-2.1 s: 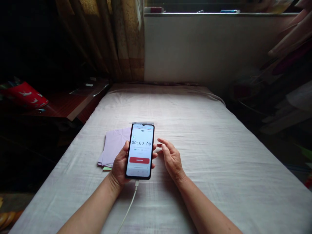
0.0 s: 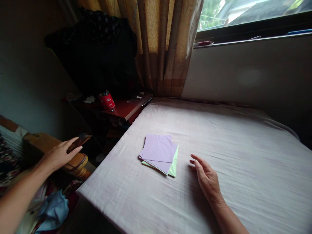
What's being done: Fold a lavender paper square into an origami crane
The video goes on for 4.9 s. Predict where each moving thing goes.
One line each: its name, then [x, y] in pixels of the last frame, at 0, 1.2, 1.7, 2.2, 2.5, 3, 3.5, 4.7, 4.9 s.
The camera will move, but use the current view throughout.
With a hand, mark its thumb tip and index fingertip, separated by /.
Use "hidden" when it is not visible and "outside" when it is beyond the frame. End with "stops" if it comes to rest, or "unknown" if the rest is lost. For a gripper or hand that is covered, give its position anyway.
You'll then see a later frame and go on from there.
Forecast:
smartphone with white cable: [79, 142] [81, 150] [82, 146] stops
lavender paper square: [158, 148] [158, 148] [158, 148] [159, 150] [160, 151] [173, 145] [193, 151] [193, 157] [196, 155]
stack of colored paper squares: [160, 163] [160, 163] [160, 163] [159, 165] [161, 166] [160, 157] [163, 151] [156, 147] [159, 148]
left hand: [81, 145]/[78, 137] [78, 152]/[76, 146] [146, 152]/[145, 142] [151, 157]/[150, 145] [150, 156]/[150, 146] [157, 165]/[155, 146] [166, 171]/[166, 154] [148, 137]/[144, 136] [150, 138]/[146, 140]
right hand: [195, 161]/[191, 156] [193, 161]/[190, 156] [174, 161]/[176, 152] [171, 160]/[172, 148] [171, 170]/[170, 157] [187, 157]/[184, 157] [213, 167]/[210, 165] [206, 163]/[201, 159] [181, 159]/[179, 150]

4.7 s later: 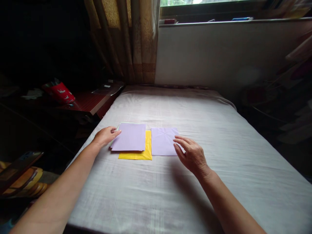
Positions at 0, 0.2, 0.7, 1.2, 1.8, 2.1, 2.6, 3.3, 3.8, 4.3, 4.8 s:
lavender paper square: [164, 141] [167, 138] [177, 141] [177, 144] [177, 144] [177, 144] [177, 143] [173, 144] [173, 144] [173, 144] [169, 142]
stack of colored paper squares: [131, 139] [134, 139] [137, 141] [135, 143] [136, 144] [125, 138] [122, 137] stops
left hand: [121, 131]/[117, 130] [124, 131]/[120, 134] [124, 134]/[119, 133] [129, 134]/[125, 137] [128, 136]/[125, 130] [116, 133]/[114, 125] [146, 152]/[150, 143] [168, 162]/[165, 161] [156, 150]/[158, 149] [166, 155]/[170, 146] [178, 169]/[174, 150]
right hand: [174, 144]/[171, 141] [155, 145]/[152, 137] [167, 144]/[167, 137] [150, 140]/[152, 131] [152, 141]/[155, 133] [163, 143]/[161, 136] [175, 160]/[169, 152] [174, 162]/[170, 159] [180, 158]/[175, 158] [180, 147]/[179, 151] [179, 144]/[178, 141]

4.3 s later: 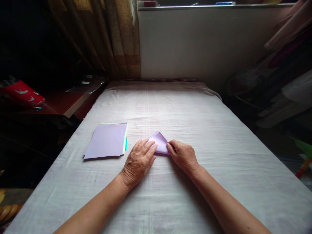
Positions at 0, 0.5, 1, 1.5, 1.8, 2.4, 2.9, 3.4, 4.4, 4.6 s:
left hand: [154, 155]/[158, 145] [167, 168]/[163, 148] [168, 170]/[163, 147] [167, 170]/[163, 148] [167, 169]/[164, 148] [166, 169]/[165, 149] [167, 169]/[166, 151] [167, 169]/[165, 151] [159, 170]/[160, 151] [153, 170]/[154, 150]
right hand: [168, 144]/[169, 148] [167, 141]/[167, 138] [167, 142]/[167, 144] [167, 143]/[167, 145] [166, 147]/[167, 146] [183, 150]/[181, 147] [170, 166]/[165, 150] [184, 167]/[181, 152] [176, 164]/[173, 152] [176, 164]/[173, 152]

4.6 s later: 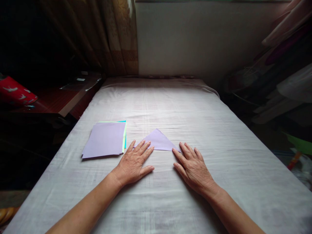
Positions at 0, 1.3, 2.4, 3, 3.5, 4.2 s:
lavender paper square: [157, 140] [156, 141] [161, 151] [155, 149] [152, 145] [150, 145]
left hand: [153, 168]/[154, 148] [146, 144]/[145, 135] [147, 141]/[150, 143] [137, 160]/[145, 159] [154, 166]/[157, 150] [162, 173]/[157, 150]
right hand: [176, 162]/[173, 150] [176, 161]/[173, 150] [179, 155]/[171, 152] [174, 155]/[168, 155] [161, 143]/[161, 145] [162, 141]/[160, 141]

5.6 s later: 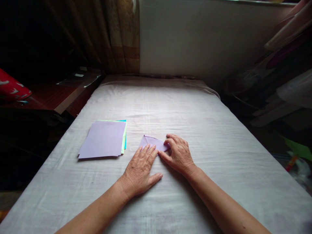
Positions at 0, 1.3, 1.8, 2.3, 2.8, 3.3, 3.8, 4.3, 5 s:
lavender paper square: [151, 144] [149, 148] [149, 149] [149, 149] [149, 148] [153, 149] [158, 155] [158, 156] [156, 148]
stack of colored paper squares: [103, 138] [103, 138] [103, 138] [100, 138] [96, 137] stops
left hand: [161, 176]/[158, 151] [140, 188]/[144, 162] [120, 177]/[124, 163] [123, 141]/[123, 126] [137, 146]/[137, 140] [142, 153]/[144, 152] [149, 173]/[155, 157] [150, 177]/[154, 162] [143, 152]/[143, 135]
right hand: [161, 150]/[165, 145] [164, 165]/[162, 148] [167, 162]/[168, 146] [168, 161]/[168, 146] [168, 160]/[168, 147] [169, 159]/[170, 142] [177, 164]/[167, 163] [180, 170]/[171, 163] [171, 145]/[172, 150]

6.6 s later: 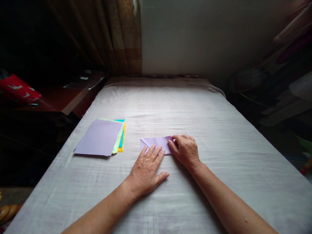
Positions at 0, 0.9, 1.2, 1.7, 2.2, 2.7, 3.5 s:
right hand: [170, 140]/[171, 141] [177, 151]/[175, 138] [172, 152]/[171, 141] [168, 154]/[166, 141] [169, 158]/[169, 143] [168, 166]/[165, 149] unknown

